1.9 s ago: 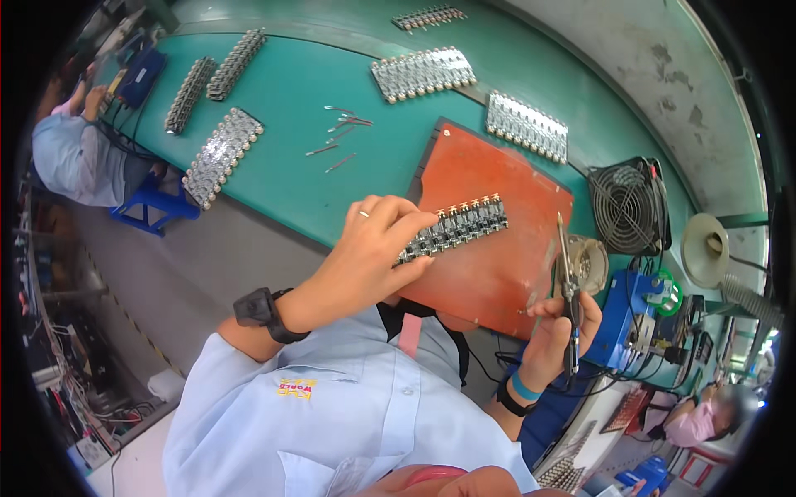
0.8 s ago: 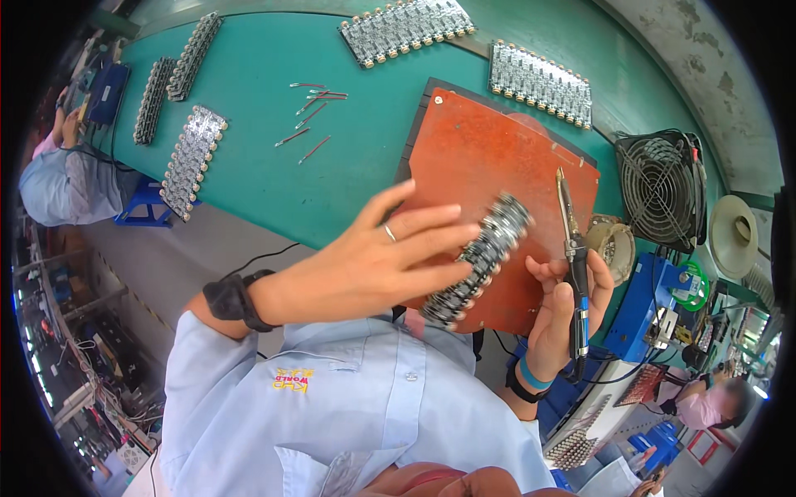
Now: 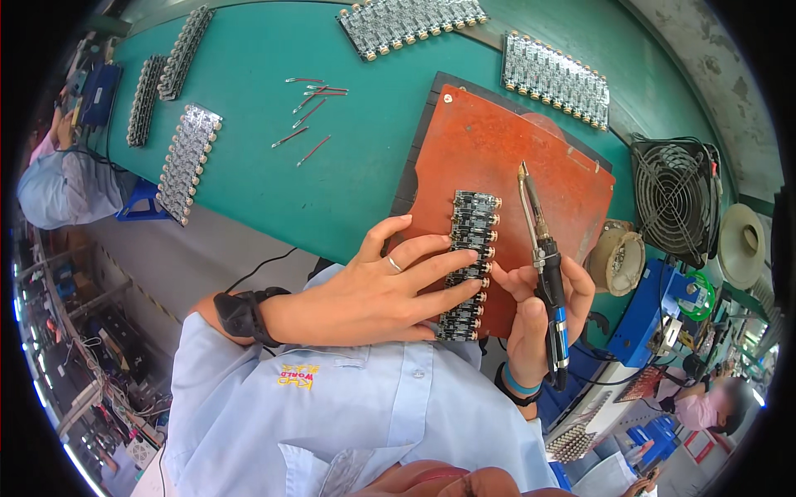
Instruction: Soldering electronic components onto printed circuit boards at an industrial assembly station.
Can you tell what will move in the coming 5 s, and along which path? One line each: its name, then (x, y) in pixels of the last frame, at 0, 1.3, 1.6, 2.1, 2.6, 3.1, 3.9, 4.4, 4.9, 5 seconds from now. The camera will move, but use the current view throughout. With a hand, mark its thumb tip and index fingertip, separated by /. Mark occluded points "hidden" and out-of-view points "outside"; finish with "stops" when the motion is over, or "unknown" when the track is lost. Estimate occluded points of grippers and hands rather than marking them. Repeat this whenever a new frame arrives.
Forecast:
dark circuit board strip: (469, 265) (464, 265) (466, 268) (463, 263) (464, 274) (446, 258) (460, 275) stops
black and blue soldering iron: (549, 268) (570, 277) (574, 280) (576, 283) (580, 286) (542, 260) (550, 272) (537, 274) (548, 278) (544, 277)
small lamp with red wire leads: (313, 150) (313, 150) (313, 150) (313, 150) (313, 150) (313, 150) (363, 171) (490, 290) (479, 279) (479, 279)
left hand: (421, 337)/(473, 292) (440, 244)/(462, 199) (450, 271)/(483, 230) (446, 308)/(485, 274) (427, 306)/(456, 277) (432, 291)/(458, 263) (351, 184)/(344, 176) (468, 297)/(480, 290) (461, 283)/(463, 274) (461, 282)/(463, 275)
right hand: (535, 301)/(564, 254) (555, 299)/(583, 261) (562, 302)/(587, 262) (565, 302)/(588, 266) (563, 301)/(591, 271) (517, 279)/(552, 239) (539, 297)/(564, 252) (500, 286)/(540, 245) (512, 298)/(554, 262) (510, 296)/(551, 261)

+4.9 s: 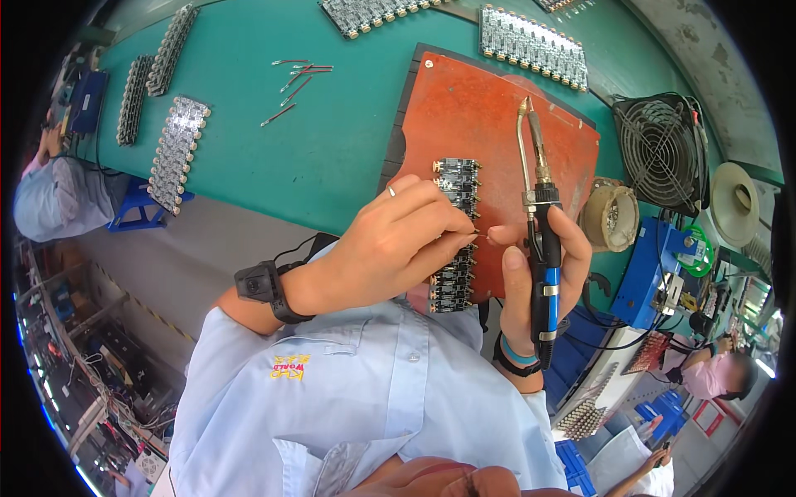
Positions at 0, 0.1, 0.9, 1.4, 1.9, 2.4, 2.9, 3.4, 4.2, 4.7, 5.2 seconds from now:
black and blue soldering iron: (545, 226) (541, 225) (538, 220) (570, 252) (548, 263) (526, 269) (521, 264) (512, 265) (545, 257) (576, 234) (574, 230)
small lamp with red wire leads: (475, 234) (476, 234) (461, 227) hidden hidden hidden hidden hidden hidden (416, 167) (416, 167)
left hand: (458, 240)/(459, 229) (458, 239)/(459, 230) (443, 230)/(442, 223) (438, 172)/(436, 168) (436, 170)/(434, 166) (432, 170)/(432, 167) (435, 171)/(433, 168) (434, 172)/(431, 167) (434, 171)/(431, 169) (299, 140)/(289, 129) (275, 127)/(266, 122)
right hand: (511, 250)/(550, 210) (509, 249)/(546, 208) (499, 237)/(541, 196) (561, 298)/(588, 250) (529, 317)/(567, 262) (501, 313)/(543, 262) (497, 298)/(536, 251) (492, 298)/(531, 252) (527, 299)/(563, 252) (582, 269)/(590, 224) (576, 252)/(585, 212)

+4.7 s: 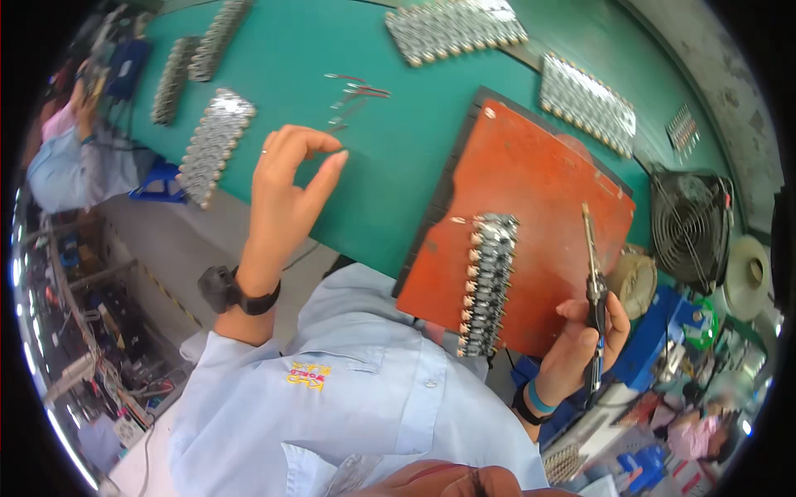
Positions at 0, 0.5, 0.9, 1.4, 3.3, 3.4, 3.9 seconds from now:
black and blue soldering iron: (596, 302) (595, 298) (558, 293) (560, 299) (541, 331) stops
small lamp with red wire leads: (333, 132) (334, 133) (493, 307) (504, 312) hidden hidden hidden
left hand: (349, 164)/(339, 151) (323, 141)/(314, 134) (467, 304)/(468, 298) (485, 312)/(493, 303) (474, 237)/(474, 234) stops
right hand: (595, 338)/(610, 293) (592, 320)/(608, 282) (513, 322)/(556, 275) (521, 312)/(559, 283) (513, 362)/(557, 325) (515, 363)/(558, 325) (516, 368)/(562, 332)

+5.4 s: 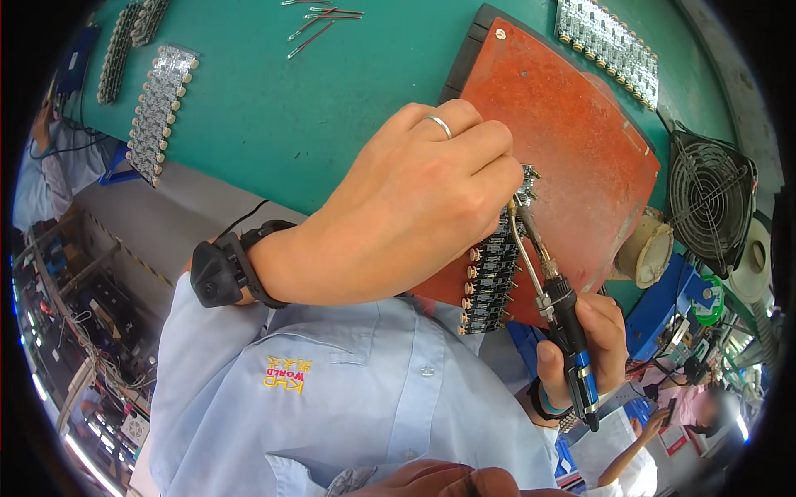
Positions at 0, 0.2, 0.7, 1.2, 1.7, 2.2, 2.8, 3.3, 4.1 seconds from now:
black and blue soldering iron: (560, 309) (560, 309) (555, 308) (590, 309) (645, 330) (642, 316) (604, 291) (567, 272) (587, 276)
small lamp with red wire leads: (310, 41) (310, 41) (310, 41) (310, 41) (310, 41) (310, 41) (432, 177) (511, 290) (499, 262)
right hand: (533, 343)/(581, 303) (532, 344)/(582, 302) (531, 338)/(581, 302) (555, 352)/(605, 306) (635, 376)/(638, 341) (645, 328)/(645, 302) (581, 328)/(608, 271) (517, 287)/(554, 259) (544, 290)/(586, 268)

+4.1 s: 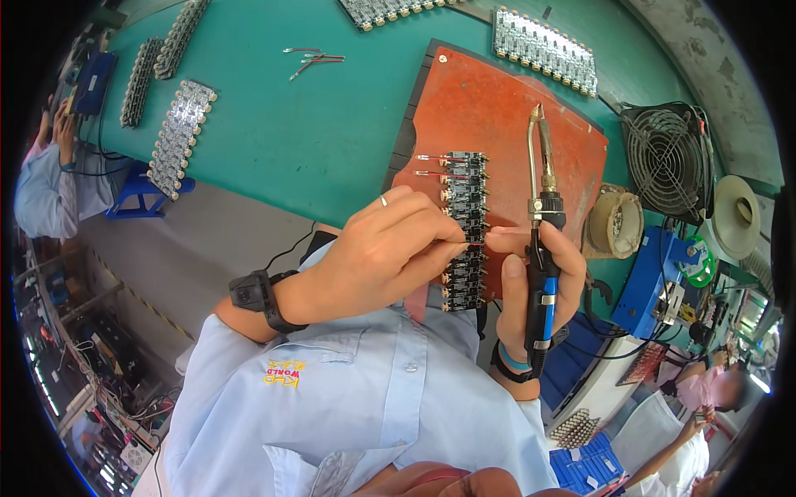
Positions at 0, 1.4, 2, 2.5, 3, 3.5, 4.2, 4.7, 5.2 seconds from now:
black and blue soldering iron: (545, 234) (525, 290) (523, 288) (533, 292) (524, 287) (584, 269) (581, 262) (547, 245) (527, 241)
small lamp with red wire leads: (470, 244) hidden hidden hidden hidden hidden (432, 186) stops
small lamp with red wire leads: (305, 67) (305, 67) (305, 67) (305, 67) (305, 67) (305, 67) (295, 87) (367, 157) (474, 276)
left hand: (450, 247)/(452, 238) (441, 196)/(441, 191) (440, 199)/(441, 192) (441, 199)/(441, 191) (441, 199)/(441, 192) (438, 196)/(438, 188) (282, 99)/(272, 99) (402, 230)/(410, 219) (457, 278)/(465, 269)
right hand: (511, 256)/(541, 224) (501, 327)/(543, 282) (501, 325)/(540, 279) (508, 332)/(551, 284) (503, 323)/(542, 279) (582, 311)/(602, 267) (578, 291)/(591, 251) (517, 278)/(542, 228) (481, 267)/(515, 226)

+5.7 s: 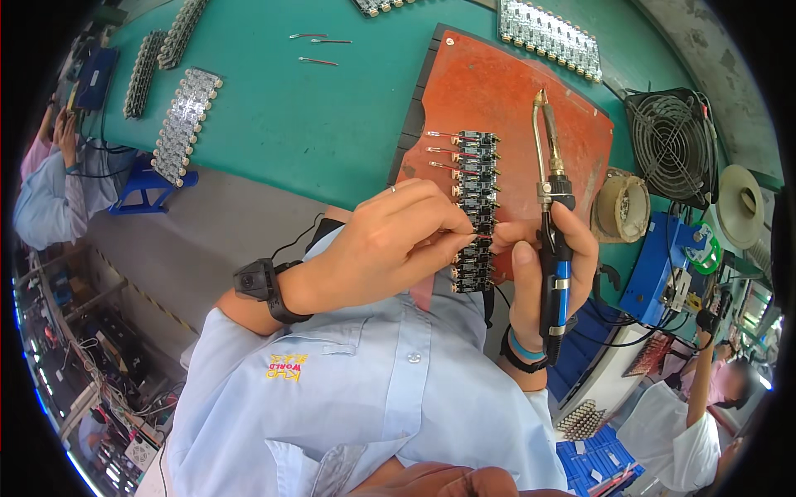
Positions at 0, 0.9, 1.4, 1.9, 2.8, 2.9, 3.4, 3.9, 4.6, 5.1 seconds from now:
black and blue soldering iron: (556, 217) (569, 291) (576, 268) (575, 231) (559, 293) (548, 296) (533, 292) (528, 291) (582, 263) (590, 241)
small lamp with red wire leads: (480, 235) hidden hidden (493, 239) hidden hidden hidden hidden hidden (449, 161)
left hand: (458, 237)/(462, 229) (453, 191)/(455, 186) (456, 208)/(461, 202) (461, 242)/(469, 238) (455, 191)/(453, 185) (456, 188)/(454, 184) unknown
right hand: (516, 245)/(551, 207) (556, 345)/(598, 286) (559, 321)/(593, 268) (564, 287)/(597, 223) (537, 341)/(583, 296) (521, 339)/(565, 297) (507, 325)/(550, 287) (504, 326)/(547, 286) (574, 296)/(598, 261) (589, 269)/(604, 236)

